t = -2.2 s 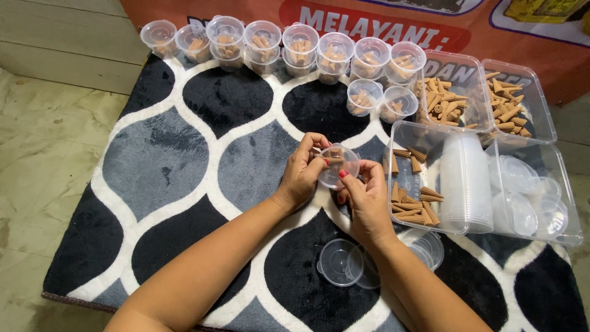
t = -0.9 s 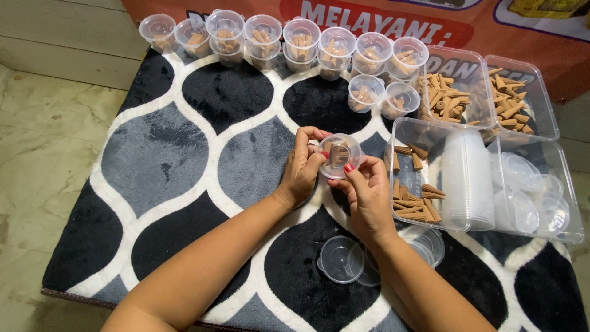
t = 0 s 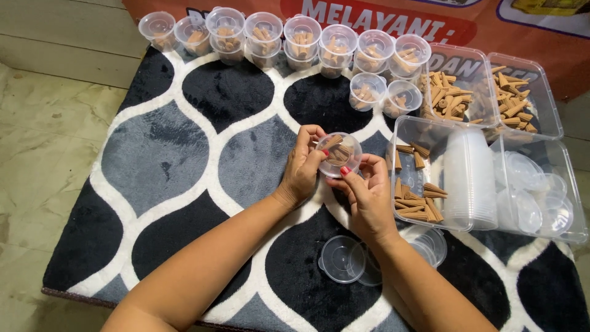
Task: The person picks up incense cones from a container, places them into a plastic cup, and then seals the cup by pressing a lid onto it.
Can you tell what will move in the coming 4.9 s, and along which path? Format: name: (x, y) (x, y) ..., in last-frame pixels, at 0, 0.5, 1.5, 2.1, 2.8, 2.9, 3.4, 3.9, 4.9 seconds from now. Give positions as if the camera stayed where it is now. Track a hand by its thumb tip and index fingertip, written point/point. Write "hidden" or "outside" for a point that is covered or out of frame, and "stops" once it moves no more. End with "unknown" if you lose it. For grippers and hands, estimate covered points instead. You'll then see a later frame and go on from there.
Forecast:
left hand: (322, 153)/(323, 139) (324, 155)/(328, 137) (324, 152)/(328, 144) (322, 152)/(327, 142) (320, 149)/(328, 144) (319, 150)/(328, 144) (313, 148)/(331, 143) (316, 147)/(320, 139) (313, 139)/(321, 137)

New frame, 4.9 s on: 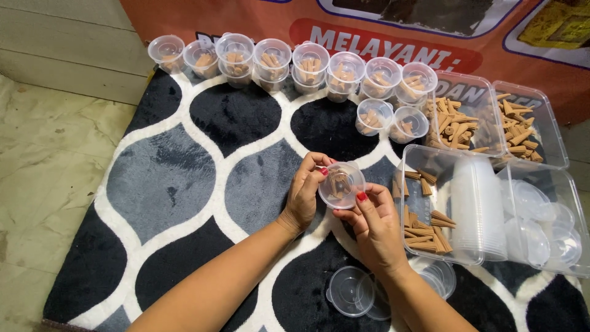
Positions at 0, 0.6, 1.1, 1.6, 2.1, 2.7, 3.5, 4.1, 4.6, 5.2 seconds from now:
clear lidded plastic cup of incense cones: (341, 185) (346, 182) (349, 182) (344, 180) (340, 184) (343, 186) (347, 178) stops

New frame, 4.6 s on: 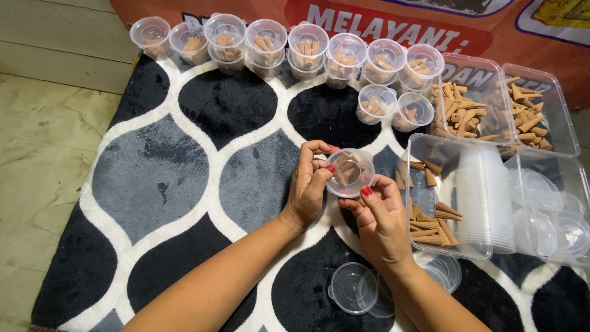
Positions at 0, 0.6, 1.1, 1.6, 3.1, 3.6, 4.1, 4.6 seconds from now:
clear lidded plastic cup of incense cones: (349, 172) (350, 172) (347, 178) (345, 182) (346, 172) (349, 171) (352, 171) (369, 164)
left hand: (330, 169)/(330, 153) (328, 168)/(331, 153) (326, 164)/(334, 160) (330, 164)/(337, 161) (324, 161)/(333, 154) (329, 162)/(337, 153) (329, 163)/(334, 151) (358, 180)/(356, 142)
right hand: (366, 187)/(367, 176) (365, 187)/(367, 176) (367, 189)/(367, 178) (367, 189)/(365, 179) (366, 188)/(365, 178) (360, 191)/(364, 177) (365, 187)/(368, 176) (372, 184)/(385, 157)

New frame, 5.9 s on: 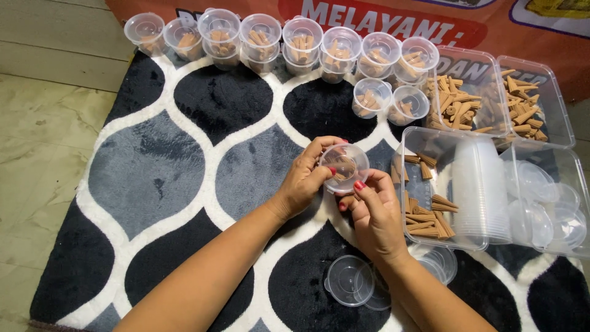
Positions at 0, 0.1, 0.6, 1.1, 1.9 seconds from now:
left hand: (331, 169)/(344, 142) (332, 173)/(340, 138) (336, 168)/(339, 143) (333, 164)/(339, 150) (330, 171)/(330, 150)

